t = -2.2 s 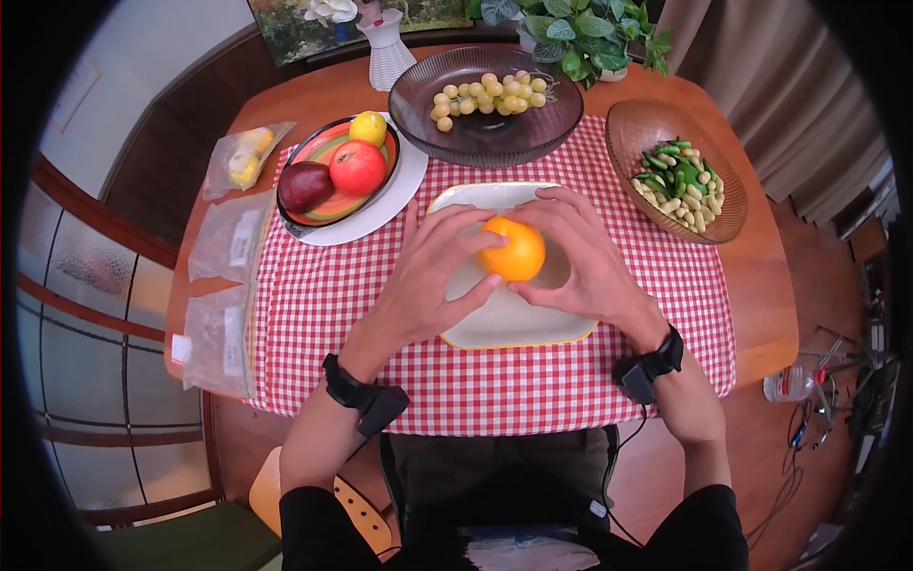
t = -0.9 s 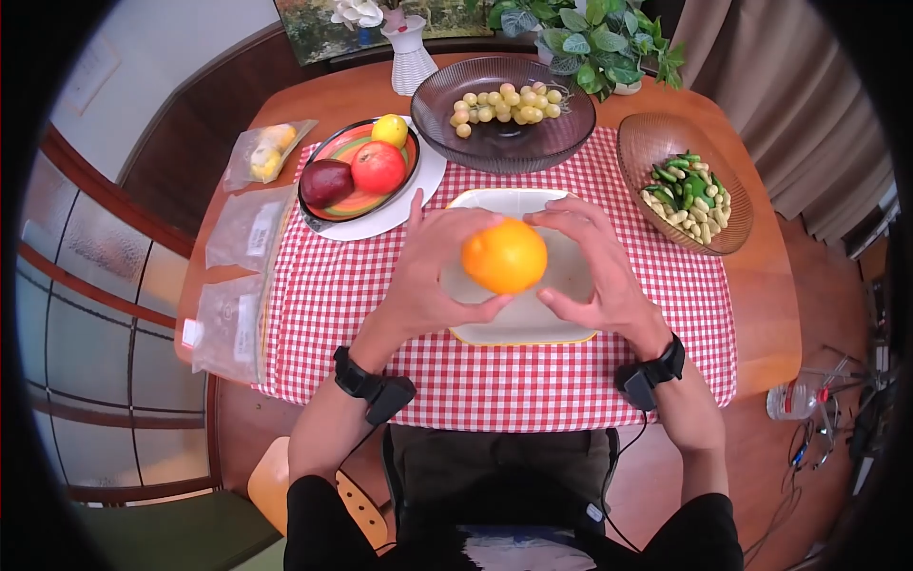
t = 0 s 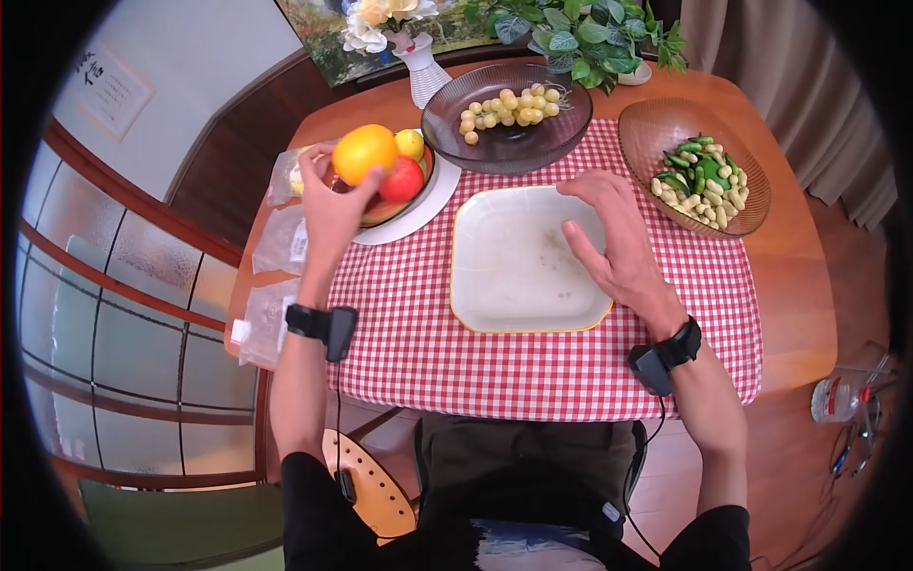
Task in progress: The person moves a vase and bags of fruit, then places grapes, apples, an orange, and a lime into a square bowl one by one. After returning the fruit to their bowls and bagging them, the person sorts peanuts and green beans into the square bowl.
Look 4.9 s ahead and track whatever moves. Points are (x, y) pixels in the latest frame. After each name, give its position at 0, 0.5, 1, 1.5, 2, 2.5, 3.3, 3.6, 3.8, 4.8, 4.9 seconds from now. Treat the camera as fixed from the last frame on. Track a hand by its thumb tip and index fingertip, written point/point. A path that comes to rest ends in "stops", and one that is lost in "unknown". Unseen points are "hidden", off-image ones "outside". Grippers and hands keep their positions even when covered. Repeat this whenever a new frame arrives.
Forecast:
green lime: (708, 168) (708, 168) (708, 168) (707, 166) (700, 145) (525, 236) (519, 261) stops
left hand: (383, 167)/(337, 147) (370, 153)/(336, 148) (367, 167)/(347, 149) (449, 229)/(449, 214) (458, 244)/(460, 230) (472, 254)/(474, 230) (501, 281)/(503, 245) (504, 282)/(505, 245) (504, 284)/(503, 246) (508, 269)/(515, 240) (503, 276)/(513, 246)
right hand: (565, 227)/(567, 190) (561, 230)/(561, 197) (590, 197)/(595, 175) (715, 177)/(716, 160) (697, 164)/(696, 127) (540, 262)/(533, 214) (532, 281)/(525, 240) (531, 281)/(523, 242) (530, 280)/(523, 241) (540, 273)/(533, 233) (537, 275)/(529, 235)

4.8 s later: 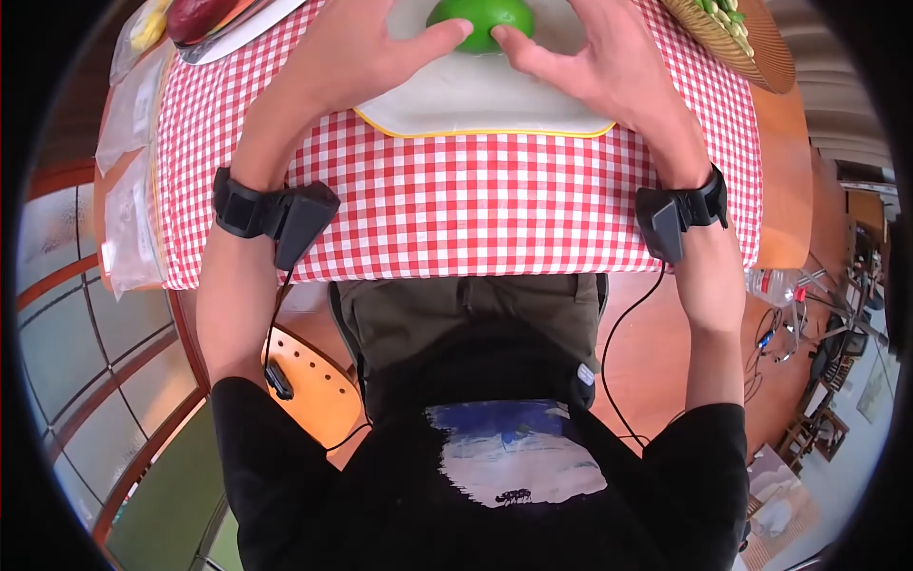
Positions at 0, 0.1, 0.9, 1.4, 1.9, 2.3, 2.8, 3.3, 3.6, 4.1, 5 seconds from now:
green lime: (481, 20) (470, 21) (472, 10) (480, 6) (480, 5) (478, 4) (476, 5) (476, 1) outside stops

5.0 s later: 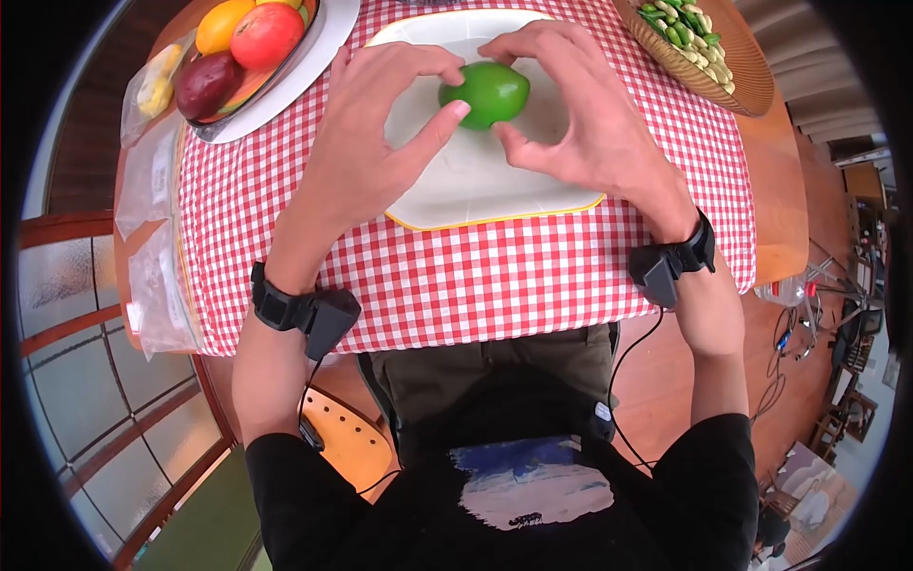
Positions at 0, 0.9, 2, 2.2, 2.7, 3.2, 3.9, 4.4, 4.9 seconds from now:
green lime: (485, 94) (483, 98) (477, 95) (479, 100) (479, 92) (476, 93) (454, 96) (240, 65) (227, 89)
left hand: (443, 110)/(459, 77) (438, 112)/(462, 76) (448, 111)/(456, 65) (442, 111)/(463, 66) (460, 126)/(456, 62) (455, 127)/(445, 58) (449, 140)/(441, 64) (256, 89)/(206, 57) (230, 119)/(196, 85)
right hand: (510, 125)/(489, 55) (509, 128)/(486, 62) (499, 131)/(484, 58) (499, 129)/(486, 57) (497, 122)/(492, 59) (501, 125)/(492, 59) (520, 97)/(508, 28) (523, 89)/(513, 28) (519, 92)/(513, 34)

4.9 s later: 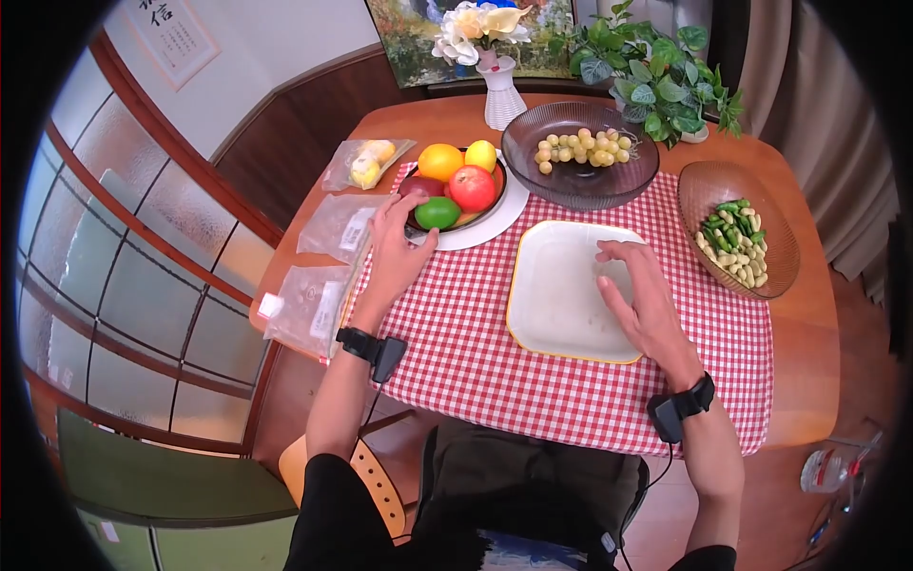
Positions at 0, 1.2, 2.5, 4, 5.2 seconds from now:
left hand: (434, 234)/(422, 199) (526, 242)/(529, 228) (524, 250)/(503, 274) (525, 256)/(514, 264) (516, 279)/(493, 280)
right hand: (601, 284)/(605, 249) (605, 281)/(611, 252) (644, 261)/(655, 291) (643, 269)/(658, 300) (665, 283)/(676, 313)

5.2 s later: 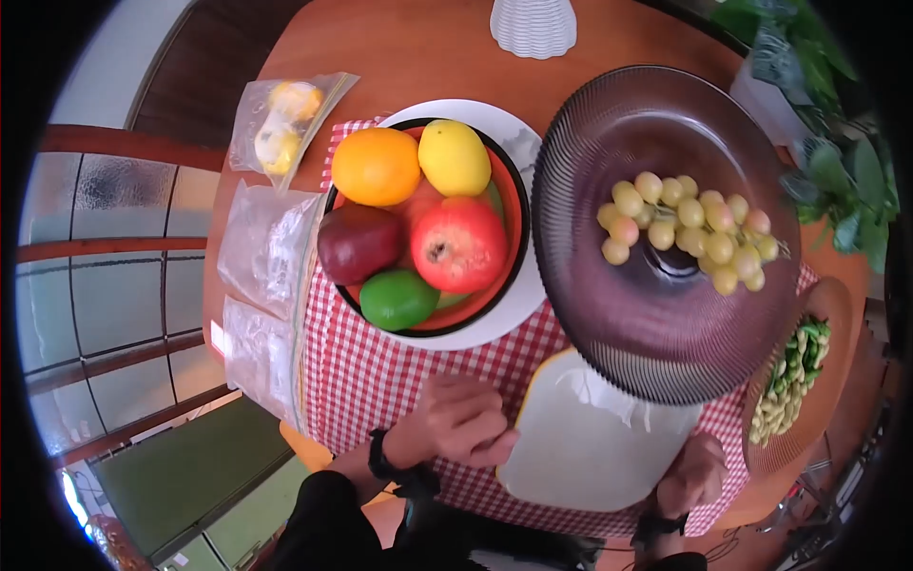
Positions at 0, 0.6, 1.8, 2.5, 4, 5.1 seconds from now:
bright red apple: (458, 244) (458, 244) (458, 244) (458, 244) (320, 527) (328, 539)
clear zip bag: (261, 357) (261, 357) (261, 357) (254, 354) (270, 396) (295, 489)
left hand: (516, 423)/(484, 425) (522, 425)/(495, 427) (520, 395)/(500, 386) (306, 395)/(287, 391) (283, 454)/(275, 451) (294, 537)/(293, 534)
right hand: (689, 463)/(683, 474) (678, 460)/(676, 464) (691, 421)/(686, 440) (643, 497)/(658, 501) (344, 531)/(296, 520) (348, 542)/(314, 531)

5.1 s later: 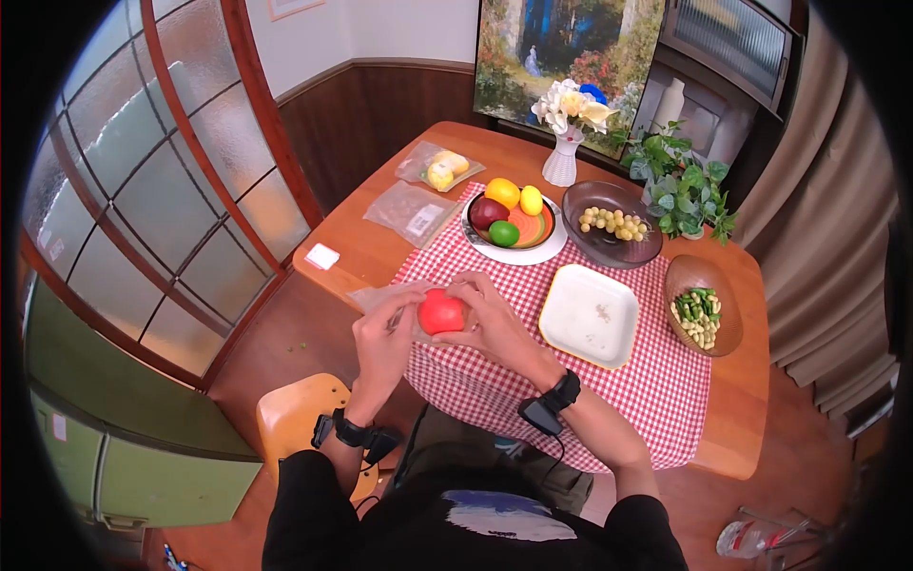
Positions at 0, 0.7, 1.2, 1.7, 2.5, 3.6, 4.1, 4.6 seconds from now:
green lime: (504, 233) (504, 233) (500, 232) (473, 251) (432, 316) stops
bright red apple: (441, 313) (440, 314) (434, 322) (427, 323) (424, 300) (430, 287) (415, 298) hidden
yellow lemon: (531, 200) (531, 200) (531, 200) (531, 200) (531, 200) (527, 199) (434, 269) (422, 290)
clear zip bag: (399, 307) (434, 310) (443, 317) (430, 311) (423, 301) (421, 287) (414, 295) (421, 307)
left hand: (411, 305)/(419, 295) (409, 294)/(422, 291) (408, 306)/(426, 294) (399, 302)/(410, 286) (386, 297)/(401, 286) (387, 307)/(395, 285) (388, 306)/(402, 275) (401, 318)/(403, 295)
right hand: (438, 342)/(446, 288) (457, 321)/(449, 293) (499, 241)/(504, 221) (471, 274)/(477, 231) (465, 288)/(458, 280) (524, 210)/(529, 182) (458, 289)/(428, 248) (465, 316)/(451, 289)

